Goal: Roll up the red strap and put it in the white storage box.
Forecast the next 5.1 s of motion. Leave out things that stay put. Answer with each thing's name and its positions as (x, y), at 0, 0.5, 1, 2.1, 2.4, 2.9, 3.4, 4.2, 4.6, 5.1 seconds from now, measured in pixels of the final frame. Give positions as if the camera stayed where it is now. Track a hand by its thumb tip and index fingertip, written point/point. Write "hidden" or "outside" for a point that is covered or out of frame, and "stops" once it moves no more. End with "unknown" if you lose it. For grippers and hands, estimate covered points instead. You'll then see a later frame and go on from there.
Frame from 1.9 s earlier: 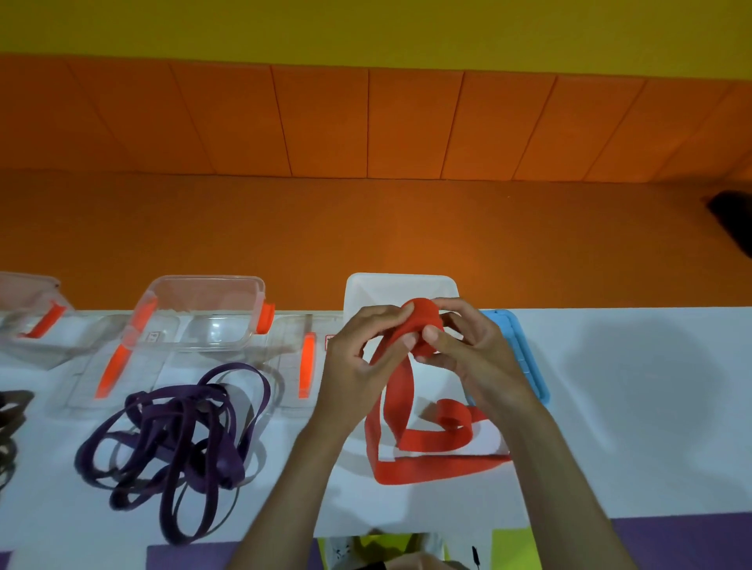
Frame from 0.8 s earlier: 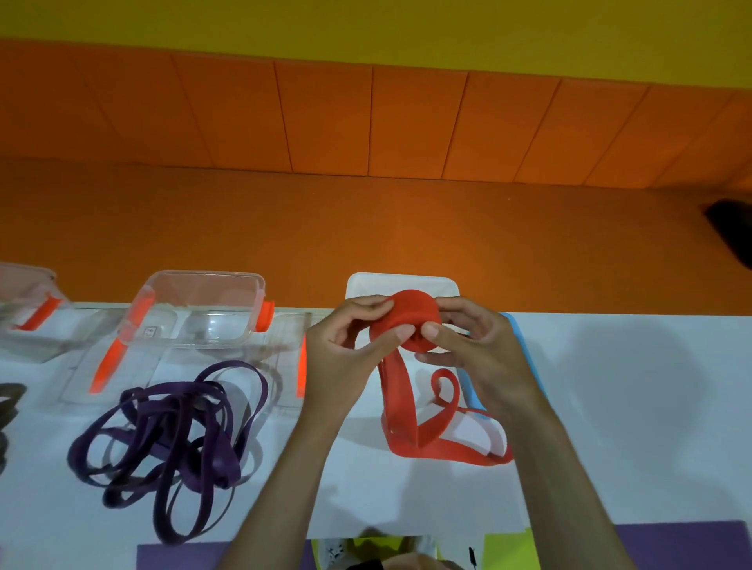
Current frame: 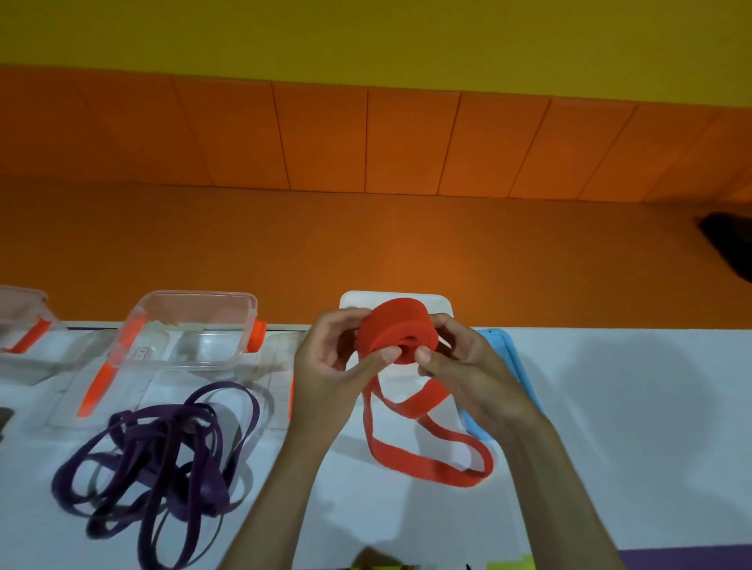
red strap: (397, 330) (395, 329) (394, 322) (413, 297) (408, 284) (413, 279) (418, 272) (429, 290) (420, 286) (419, 289)
left hand: (394, 343)/(368, 301) (380, 324)/(368, 293) (390, 326)/(364, 283) (402, 308)/(387, 283) (387, 295)/(362, 247) (400, 295)/(380, 248) (393, 286)/(377, 237) (413, 294)/(391, 261) (410, 298)/(378, 242) (403, 298)/(384, 247)
right hand: (408, 340)/(407, 315) (410, 328)/(397, 313) (416, 326)/(409, 307) (435, 289)/(426, 271) (426, 299)/(414, 280) (427, 282)/(419, 278) (439, 300)/(427, 280) (457, 275)/(436, 273) (451, 290)/(427, 287) (450, 279)/(430, 273)

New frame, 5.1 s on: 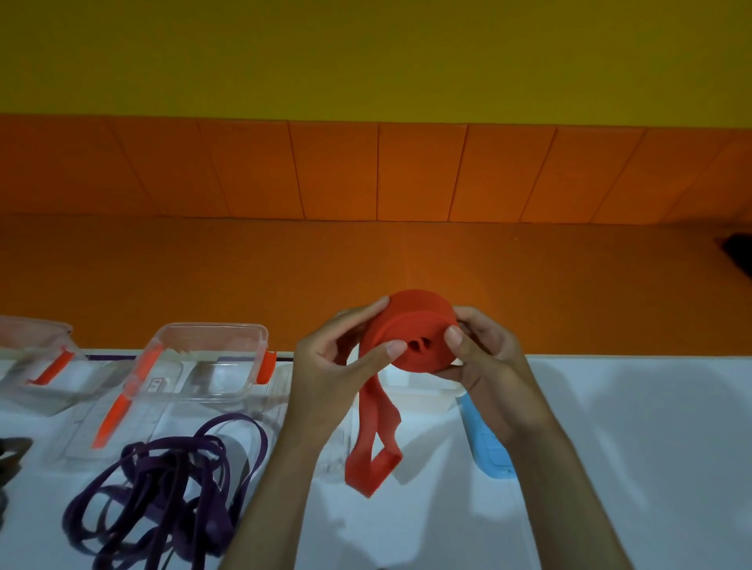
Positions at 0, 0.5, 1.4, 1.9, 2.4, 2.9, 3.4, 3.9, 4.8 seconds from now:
red strap: (416, 330) (415, 355) (362, 406) (341, 428) (369, 425) (399, 409) (431, 405) (446, 400) (475, 444)
left hand: (400, 340)/(381, 290) (401, 350)/(383, 306) (360, 412)/(335, 340) (328, 438)/(308, 355) (361, 438)/(334, 358) (393, 420)/(360, 344) (423, 427)/(406, 377) (433, 399)/(412, 349) (457, 431)/(429, 369)
right hand: (446, 321)/(429, 312) (433, 343)/(420, 324) (375, 385)/(378, 354) (360, 418)/(369, 386) (390, 412)/(394, 372) (423, 411)/(421, 367) (444, 406)/(441, 372) (462, 390)/(460, 380) (474, 423)/(485, 394)

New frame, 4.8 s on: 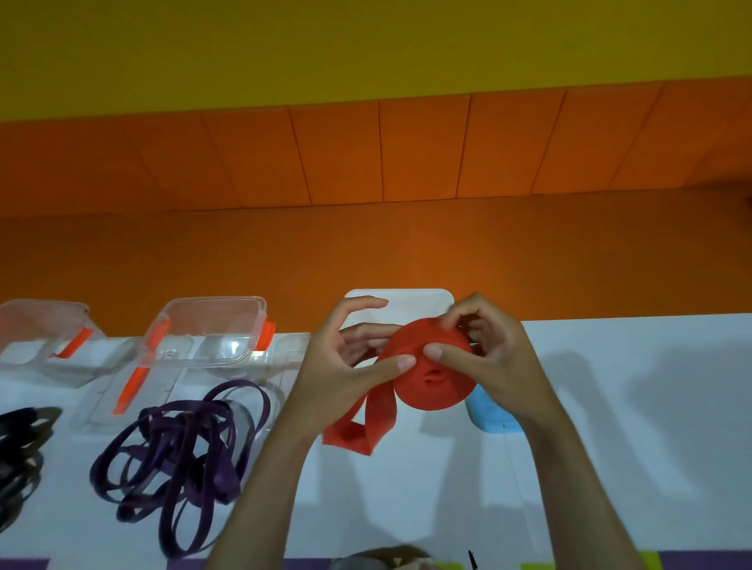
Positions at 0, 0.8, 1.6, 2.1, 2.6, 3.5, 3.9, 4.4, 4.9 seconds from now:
red strap: (428, 367) (479, 334) (437, 357) (430, 364) (413, 363) (406, 383) (395, 376) (349, 408) (341, 408)
left hand: (412, 356)/(386, 303) (405, 445)/(394, 425) (404, 378)/(386, 321) (409, 365)/(394, 340) (394, 353)/(380, 333) (390, 368)/(382, 341) (376, 377)/(363, 341) (331, 402)/(326, 377) (305, 409)/(306, 395)
right hand: (424, 345)/(438, 322) (505, 297)/(500, 292) (435, 340)/(439, 321) (431, 339)/(435, 319) (424, 339)/(439, 328) (409, 357)/(408, 327) (398, 346)/(406, 328) (364, 367)/(363, 361) (354, 375)/(363, 365)

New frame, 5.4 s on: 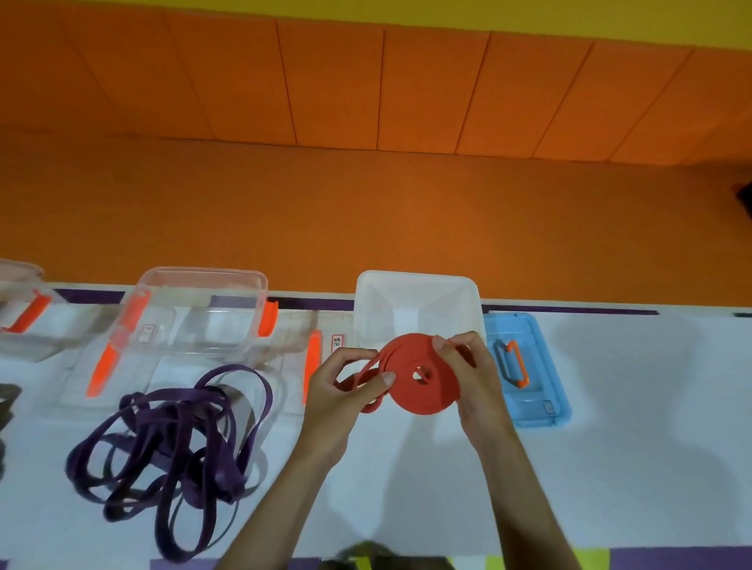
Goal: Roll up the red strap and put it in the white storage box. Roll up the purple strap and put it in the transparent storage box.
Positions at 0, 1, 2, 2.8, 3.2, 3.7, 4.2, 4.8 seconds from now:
red strap: (419, 374) (414, 317) (411, 318) (410, 330) stops
purple strap: (174, 450) (174, 450) (174, 450) (174, 450) (174, 450) (174, 450) (197, 440) (179, 445)
left hand: (391, 373)/(373, 354) (405, 301)/(394, 304) (404, 304)/(393, 305) (409, 319)/(391, 313) (390, 327)/(395, 320) (218, 408)/(229, 399) (182, 481)/(179, 455) (146, 423)/(145, 424)
right hand: (436, 340)/(444, 348) (435, 314)/(435, 315) (428, 319)/(426, 324) (425, 335)/(431, 338) (420, 320)/(415, 313) (297, 409)/(291, 405) (223, 477)/(229, 471) (155, 456)/(174, 433)

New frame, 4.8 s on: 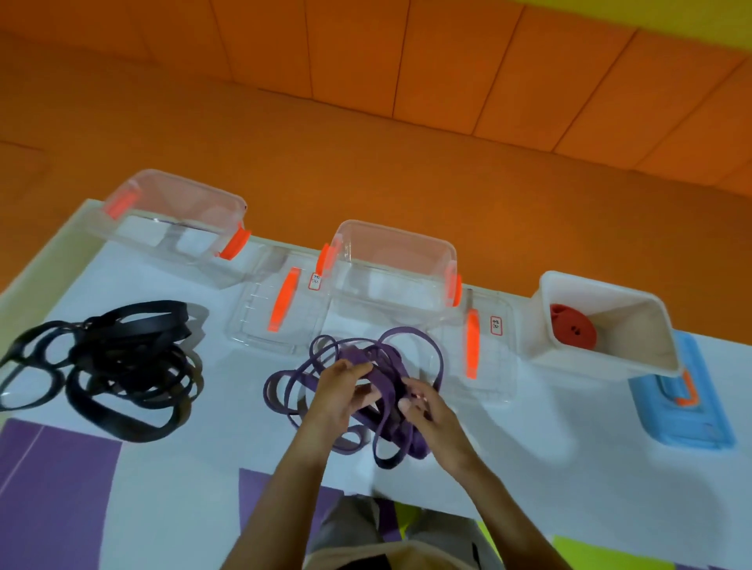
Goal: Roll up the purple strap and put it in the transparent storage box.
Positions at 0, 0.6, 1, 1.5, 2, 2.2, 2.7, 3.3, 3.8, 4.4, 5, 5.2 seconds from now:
purple strap: (367, 394) (369, 389) (362, 378) (382, 398) (381, 406) (378, 397) (368, 400) (378, 389) (359, 379) (344, 371) stops
left hand: (372, 368)/(371, 369) (355, 367)/(357, 364) (417, 408)/(416, 396) (429, 364)/(433, 369) (431, 352)/(428, 306) (399, 296)/(413, 302) (400, 249)/(384, 257) (369, 383)/(377, 363) (329, 261)/(336, 252) (303, 190)/(312, 174) (249, 244)/(265, 211) (271, 230)/(257, 214)
right hand: (396, 401)/(399, 383) (414, 423)/(423, 432) (427, 391)/(430, 382) (441, 385)/(441, 350) (423, 319)/(430, 304) (436, 261)/(447, 242) (472, 235)/(480, 231) (513, 247)/(524, 238) (540, 282)/(537, 275) (521, 286)/(519, 278) (523, 302)/(529, 291) (523, 298)/(526, 287)

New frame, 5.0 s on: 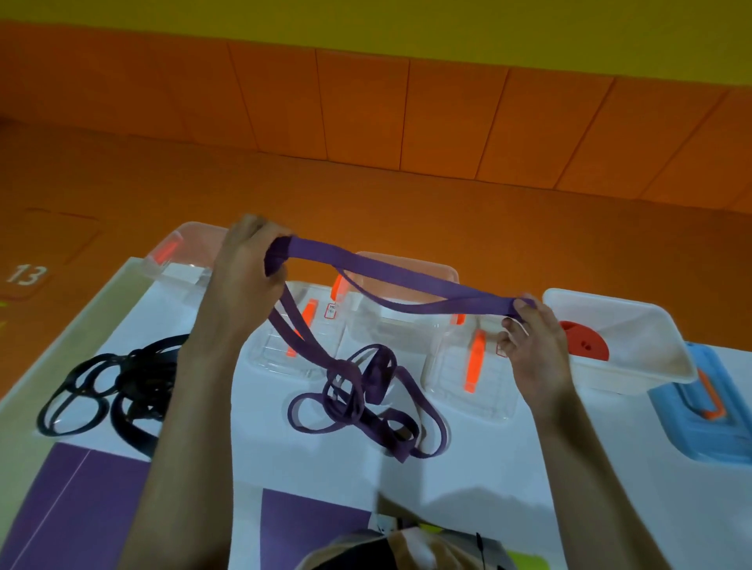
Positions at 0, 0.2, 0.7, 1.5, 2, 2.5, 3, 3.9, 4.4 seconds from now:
purple strap: (355, 382) (355, 381) (361, 375) (369, 379) (371, 394) (378, 399) (344, 393) (339, 377) (351, 374)
left hand: (275, 262)/(287, 235) (293, 250)/(282, 238) (290, 201)/(291, 203) (328, 354)/(319, 346) (453, 374)/(442, 327) (469, 380)/(459, 365) (434, 357)/(434, 344) (375, 313)/(377, 300) (374, 298)/(373, 292)
right hand: (514, 304)/(519, 296) (512, 300)/(515, 291) (498, 303)/(497, 294) (497, 301)/(494, 298) (469, 338)/(470, 334) (473, 358)/(474, 365) (438, 343)/(424, 343) (390, 311)/(384, 308) (383, 310)/(383, 298)

